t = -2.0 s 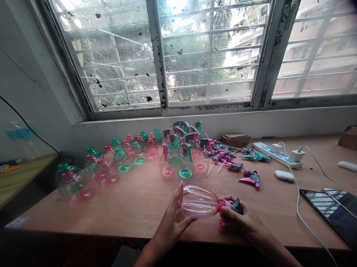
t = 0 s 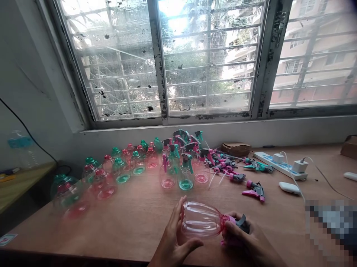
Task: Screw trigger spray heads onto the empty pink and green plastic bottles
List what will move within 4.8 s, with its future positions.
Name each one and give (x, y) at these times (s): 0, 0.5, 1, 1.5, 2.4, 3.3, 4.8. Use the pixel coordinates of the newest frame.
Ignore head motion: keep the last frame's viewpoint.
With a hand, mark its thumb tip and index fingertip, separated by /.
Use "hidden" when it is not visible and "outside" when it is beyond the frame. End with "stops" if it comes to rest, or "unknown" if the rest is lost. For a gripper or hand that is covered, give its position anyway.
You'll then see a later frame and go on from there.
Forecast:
left hand: (200, 242)/(184, 197) (198, 239)/(184, 197) (197, 240)/(182, 198) (195, 236)/(181, 198) (196, 237)/(181, 197) (200, 241)/(183, 197) (200, 237)/(182, 195)

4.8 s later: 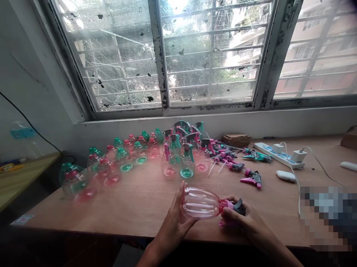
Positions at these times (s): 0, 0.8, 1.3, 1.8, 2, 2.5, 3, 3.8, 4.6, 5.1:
left hand: (199, 218)/(183, 182) (199, 219)/(183, 182) (200, 221)/(183, 181) (202, 226)/(184, 183) (199, 220)/(183, 182) (201, 222)/(183, 182) (201, 222)/(184, 182) (202, 224)/(183, 182) (201, 224)/(182, 183) (199, 219)/(184, 183)

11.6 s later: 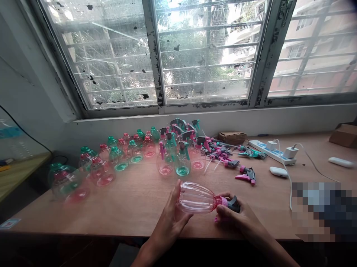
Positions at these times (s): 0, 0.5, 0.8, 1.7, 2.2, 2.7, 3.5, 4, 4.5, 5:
left hand: (192, 213)/(179, 181) (193, 213)/(181, 181) (194, 216)/(182, 182) (195, 219)/(180, 181) (195, 218)/(180, 181) (196, 219)/(181, 182) (198, 223)/(179, 180) (194, 217)/(181, 181) (196, 223)/(178, 182) (197, 223)/(178, 181)

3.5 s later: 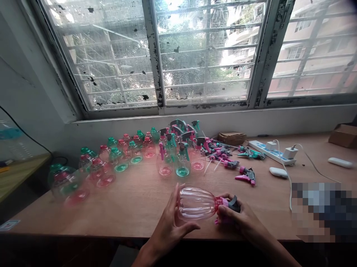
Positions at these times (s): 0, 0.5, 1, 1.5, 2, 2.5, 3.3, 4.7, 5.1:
left hand: (197, 224)/(179, 181) (194, 218)/(181, 182) (196, 224)/(178, 183) (196, 225)/(178, 182) (197, 224)/(178, 182) (195, 221)/(180, 183) (192, 213)/(182, 184) (193, 216)/(182, 183) (192, 214)/(182, 183)

